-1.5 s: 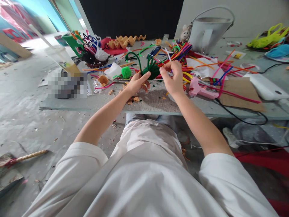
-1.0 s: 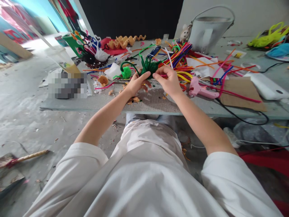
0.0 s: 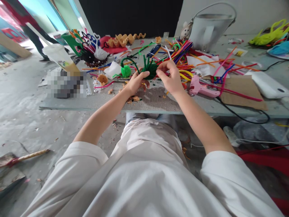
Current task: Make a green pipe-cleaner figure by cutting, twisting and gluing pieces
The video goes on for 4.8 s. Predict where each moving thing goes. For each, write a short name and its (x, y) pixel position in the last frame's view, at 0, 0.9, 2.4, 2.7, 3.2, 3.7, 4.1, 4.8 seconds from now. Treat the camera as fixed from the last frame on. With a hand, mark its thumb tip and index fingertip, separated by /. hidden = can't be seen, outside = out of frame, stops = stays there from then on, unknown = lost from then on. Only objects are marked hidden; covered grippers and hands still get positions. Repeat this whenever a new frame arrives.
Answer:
dark green pipe-cleaner swan: (151, 70) (151, 70) (155, 77) (153, 76) (152, 72) (152, 70) (152, 72) (151, 83)
left hand: (149, 72)/(149, 73) (151, 77)/(150, 70) (155, 85)/(155, 74) (153, 82)/(151, 73) (149, 73)/(148, 75) (142, 68)/(143, 67) (144, 70)/(142, 72) (138, 84)/(138, 84)
right hand: (155, 71)/(156, 71) (152, 77)/(155, 64) (160, 67)/(160, 61) (161, 74)/(160, 69) (155, 79)/(155, 70) (156, 76)/(155, 66) (155, 80)/(154, 68) (158, 88)/(151, 78)

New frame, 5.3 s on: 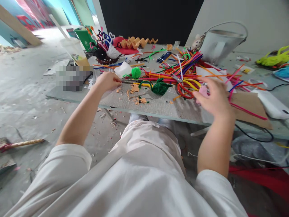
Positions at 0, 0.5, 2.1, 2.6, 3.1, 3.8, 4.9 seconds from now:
pink hot glue gun: (205, 90) (206, 96) (210, 91) (209, 92) (204, 99) stops
small white pearl bead: hidden hidden hidden hidden hidden (166, 117) (167, 128)
right hand: (194, 93)/(196, 80) (203, 102)/(214, 91) (200, 99)/(208, 92) (204, 100)/(207, 92) (202, 100)/(204, 93) (170, 118)/(166, 120) (170, 129)/(165, 131)

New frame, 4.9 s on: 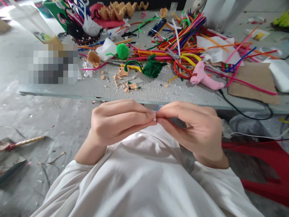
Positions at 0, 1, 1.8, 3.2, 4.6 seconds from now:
left hand: (156, 125)/(154, 123) (149, 127)/(152, 127) (158, 125)/(151, 124) (156, 127)/(146, 128) (157, 124)/(159, 124)
right hand: (160, 120)/(153, 124) (157, 123)/(159, 130) (157, 120)/(159, 125) (152, 124)/(157, 125) (161, 121)/(164, 121)

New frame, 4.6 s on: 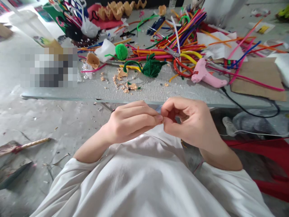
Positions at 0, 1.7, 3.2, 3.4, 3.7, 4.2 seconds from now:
right hand: (162, 122)/(165, 122) (164, 130)/(167, 132) (165, 124)/(157, 125) (165, 127)/(161, 134) (165, 125)/(166, 136) (166, 125)/(173, 140)

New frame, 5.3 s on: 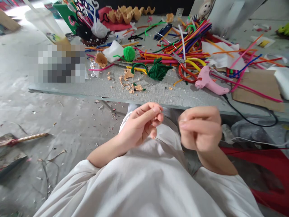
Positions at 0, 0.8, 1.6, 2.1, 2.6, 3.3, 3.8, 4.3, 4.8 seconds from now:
dark green pipe-cleaner swan: (158, 71) (158, 71) (158, 71) (158, 71) (158, 71) (158, 71) (158, 71) (164, 68) (167, 92)
pink hot glue gun: (209, 81) (209, 81) (245, 99) (236, 132) (226, 142) (207, 110) (212, 88) stops
small white pearl bead: hidden (146, 100) (158, 94) (172, 109) (171, 110) (147, 90) (31, 93) (66, 101) (152, 98)
left hand: (160, 108)/(160, 113) (147, 103)/(146, 100) (160, 95)/(157, 95) (175, 110)/(169, 109) (173, 108)/(167, 111) (144, 94)/(140, 92) (12, 116)/(30, 92) (65, 113)/(58, 103) (156, 108)/(154, 101)
right hand: (181, 124)/(181, 131) (220, 96)/(217, 95) (220, 104)/(226, 102) (210, 135)/(213, 130) (201, 138)/(203, 136) (205, 112)/(207, 110) (178, 82)/(174, 62) (160, 75)/(160, 62) (164, 104)/(163, 80)

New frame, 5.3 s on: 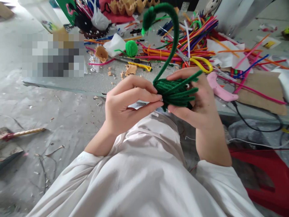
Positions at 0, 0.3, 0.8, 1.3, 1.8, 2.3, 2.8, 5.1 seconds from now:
dark green pipe-cleaner swan: (173, 93) (173, 94) (164, 97) (163, 97) (168, 97) (170, 96) (173, 84) (173, 69)
pink hot glue gun: (219, 89) (219, 89) (219, 89) (219, 89) (219, 89) (219, 89) (219, 89) (250, 115)
small white pearl bead: (162, 99) (162, 100) (166, 100) hidden hidden hidden (170, 91) (168, 75)
left hand: (166, 108)/(160, 103) (164, 110)/(164, 102) (142, 93)/(140, 77) (165, 105)/(159, 91) (160, 104)/(163, 99) (117, 99)/(121, 108) (103, 83)/(104, 83) (79, 63)/(77, 60)
right hand: (167, 104)/(168, 82) (169, 104)/(168, 84) (171, 105)/(162, 85) (166, 106)/(161, 90) (169, 99)/(166, 87) (170, 97)/(167, 89) (180, 74)/(173, 78) (241, 119)/(226, 116)

